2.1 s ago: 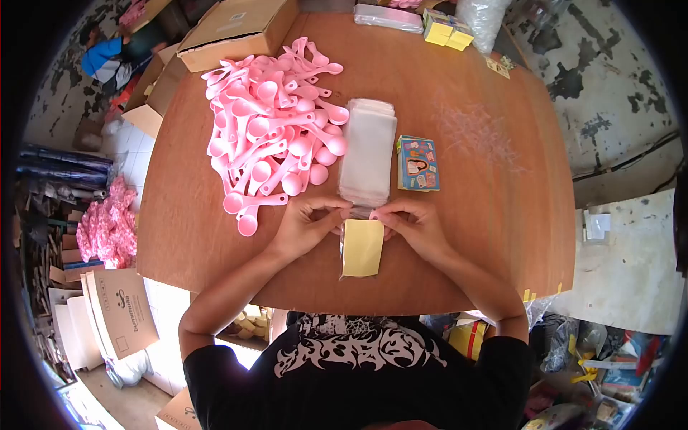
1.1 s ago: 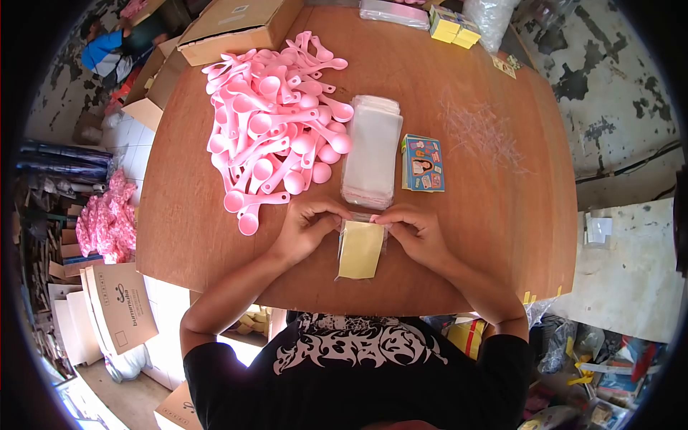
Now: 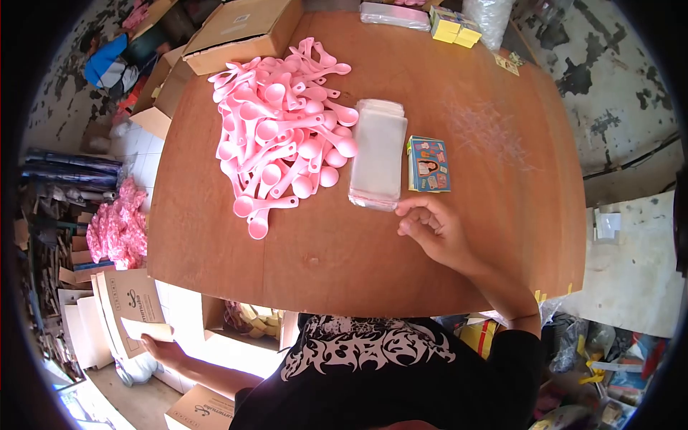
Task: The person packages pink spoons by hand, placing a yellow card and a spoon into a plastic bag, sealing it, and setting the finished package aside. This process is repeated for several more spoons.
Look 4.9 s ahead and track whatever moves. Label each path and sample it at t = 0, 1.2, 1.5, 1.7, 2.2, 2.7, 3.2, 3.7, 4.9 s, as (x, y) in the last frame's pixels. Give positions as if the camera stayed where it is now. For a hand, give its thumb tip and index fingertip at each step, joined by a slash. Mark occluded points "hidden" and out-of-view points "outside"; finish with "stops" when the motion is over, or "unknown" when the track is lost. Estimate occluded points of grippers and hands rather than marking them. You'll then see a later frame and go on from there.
clear plastic bag: (378, 154) (374, 219) (361, 227) (350, 199) (347, 220) (348, 223) (356, 234) (351, 238) (345, 254)
yellow card with blue printed front: (430, 164) (430, 164) (427, 165) (428, 164) (429, 165) (429, 166) (390, 178) (378, 212) (332, 268)
left hand: (142, 335)/(142, 319) (356, 204)/(363, 181) (354, 233)/(350, 227) (349, 206)/(350, 181) (345, 200)/(349, 186) (349, 203)/(353, 186) (358, 227)/(368, 204) (363, 228)/(373, 205) (373, 218)/(385, 204)
right hand: (403, 224)/(400, 204) (377, 222)/(379, 220) (433, 191)/(434, 180) (440, 190)/(439, 177) (454, 165)/(454, 157) (444, 181)/(447, 171) (420, 163)/(419, 161) (396, 189)/(397, 188) (368, 253)/(356, 246)

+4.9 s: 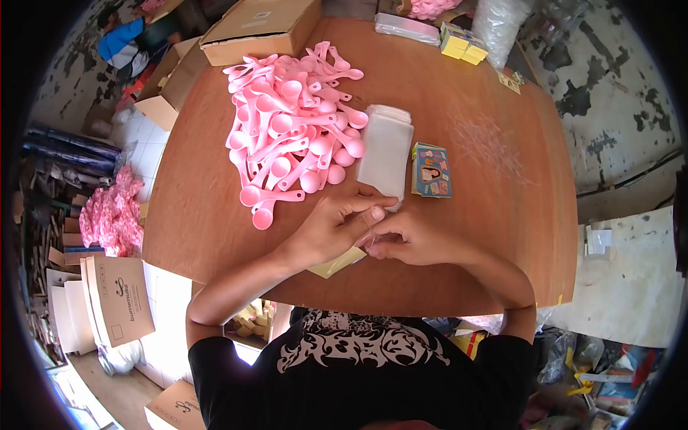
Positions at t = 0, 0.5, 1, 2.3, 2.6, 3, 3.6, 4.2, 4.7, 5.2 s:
clear plastic bag: (349, 247) (332, 245) (334, 237) (355, 235) (358, 233) (408, 143) (361, 251) (360, 267) (377, 243) (367, 227)
yellow card with blue printed front: (338, 259) (318, 259) (319, 254) (347, 250) (346, 252) (348, 259) (352, 269) (352, 280) (370, 266) (363, 248)
pink plastic spoon: (303, 120) (303, 120) (305, 112) (374, 198) (372, 215) (414, 133) (366, 248) (370, 255) (377, 246) (372, 221)
left hand: (382, 211)/(393, 201) (353, 236)/(361, 208) (352, 233)/(360, 199) (364, 191)/(372, 192) (367, 194)/(380, 202) (353, 188)/(349, 152) (369, 210)/(379, 203) (369, 230)/(379, 223) (369, 223)/(385, 210) (358, 194)/(371, 182)
right hand: (373, 247)/(361, 240) (351, 134)/(349, 123) (332, 116)/(334, 107) (384, 171)/(386, 167) (383, 183)/(381, 176) (432, 117)/(428, 101) (381, 194)/(383, 185) (388, 221)/(390, 213) (463, 171)/(461, 171) (489, 137)/(490, 124)

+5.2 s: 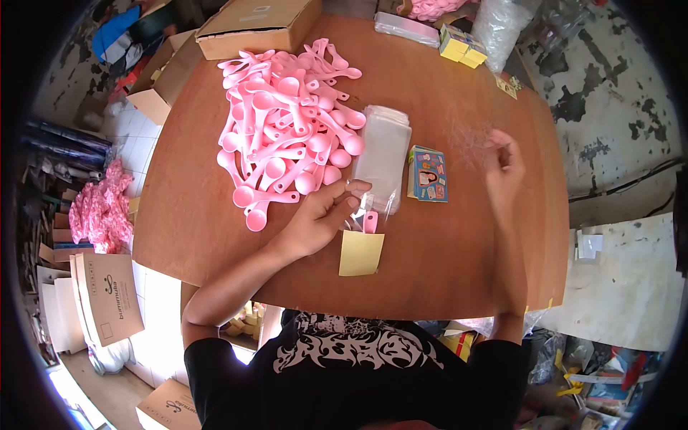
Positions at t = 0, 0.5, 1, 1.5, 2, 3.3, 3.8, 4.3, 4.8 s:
clear plastic bag: (382, 156) (382, 156) (382, 156) (382, 156) (382, 156) (384, 158) (385, 169) (387, 148) (388, 125)
left hand: (356, 198)/(369, 186) (358, 205)/(365, 189) (355, 202)/(362, 196) (343, 208)/(361, 205) (360, 217)/(358, 208) (151, 218)/(128, 199) (351, 192)/(363, 179) (378, 153)/(374, 150) (374, 124)/(375, 110)
right hand: (488, 143)/(490, 131) (379, 212)/(375, 208) (386, 204)/(383, 198) (392, 210)/(382, 206) (382, 215)/(379, 209) (387, 192)/(388, 187) (393, 181)/(393, 179) (435, 195)/(435, 178) (455, 181)/(454, 170)

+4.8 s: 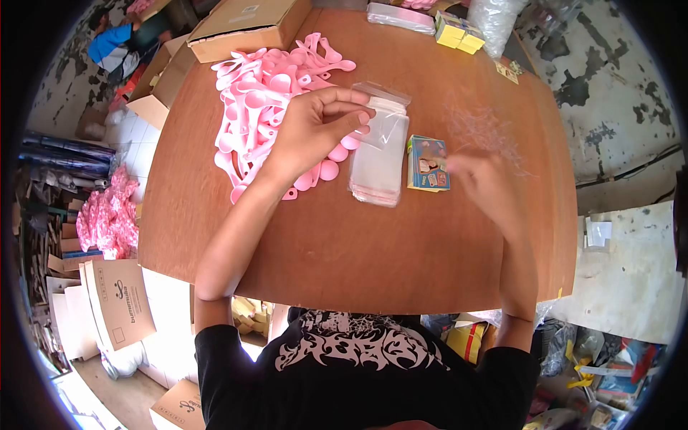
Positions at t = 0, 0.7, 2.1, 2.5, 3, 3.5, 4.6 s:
clear plastic bag: (378, 115) (382, 161) (379, 164) (383, 165) (377, 217) (380, 207) (371, 187)
yellow card with blue printed front: (429, 163) (415, 138) (354, 180) (339, 202) (319, 236) (324, 234) (364, 199)
pink plastic spoon: (335, 124) (335, 124) (335, 124) (335, 124) (332, 126) (344, 126) (388, 160)
left hand: (365, 115)/(365, 100) (391, 165)/(397, 146) (386, 139)/(396, 137) (397, 164)/(400, 146) (373, 236)/(392, 208) (381, 228)/(395, 193) (386, 132)/(396, 151)
right hand: (455, 170)/(454, 158) (436, 126)/(435, 123) (394, 160)/(394, 155) (393, 173)/(386, 168) (340, 111)/(334, 97) (333, 109)/(342, 105) (399, 132)/(408, 111)

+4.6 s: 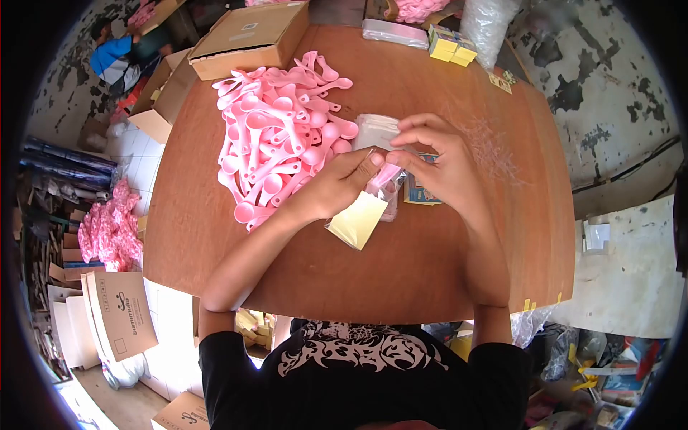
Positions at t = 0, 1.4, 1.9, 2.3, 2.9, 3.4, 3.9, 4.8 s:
clear plastic bag: (368, 204) (388, 228) (400, 203) (384, 187) (383, 208) (377, 224) (366, 230) (365, 231)
yellow card with blue printed front: (358, 219) (366, 250) (386, 230) (377, 206) (379, 232) (372, 243) (361, 239) (364, 239)
pink plastic spoon: (383, 178) (388, 237) (407, 207) (391, 191) (396, 205) (388, 214) (380, 213) (374, 210)
left hand: (380, 152)/(391, 169) (385, 207)/(398, 190) (388, 186)/(398, 161) (379, 166)/(383, 145) (376, 210)/(378, 181) (364, 222)/(364, 194) (355, 205)/(355, 197) (346, 200)/(352, 195)
right hand: (392, 152)/(401, 131) (410, 186)/(416, 186) (521, 146)/(517, 145) (471, 138)/(474, 128) (401, 193)/(397, 192) (393, 188)/(390, 189) (389, 189)/(386, 189) (385, 200)/(379, 194)

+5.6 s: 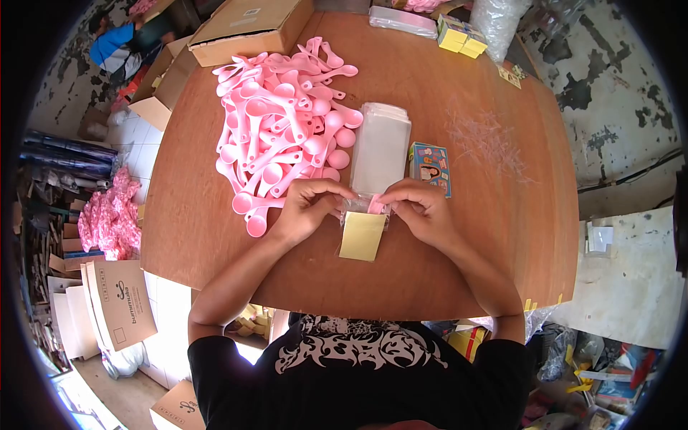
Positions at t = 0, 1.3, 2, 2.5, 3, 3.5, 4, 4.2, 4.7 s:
clear plastic bag: (381, 150) (381, 150) (381, 150) (381, 150) (381, 158) (377, 174) (371, 163) (376, 154) (366, 157)
yellow card with blue printed front: (431, 170) (431, 170) (431, 170) (431, 170) (431, 170) (431, 170) (433, 175) (434, 175) (453, 163)
left hand: (337, 198)/(353, 195) (252, 267)/(248, 262) (287, 246)/(284, 244) (271, 274)/(270, 271) (303, 364)/(310, 358) (378, 188)/(392, 174) (380, 154)/(383, 144) (378, 150)/(380, 135) (369, 160)/(368, 143)
right hand: (394, 201)/(381, 197) (364, 252)/(358, 232) (358, 258)/(350, 247) (382, 198)/(379, 193) (386, 190)/(389, 190) (398, 184)/(399, 182) (438, 197)/(437, 176) (442, 192)/(444, 181) (480, 154)/(477, 152)

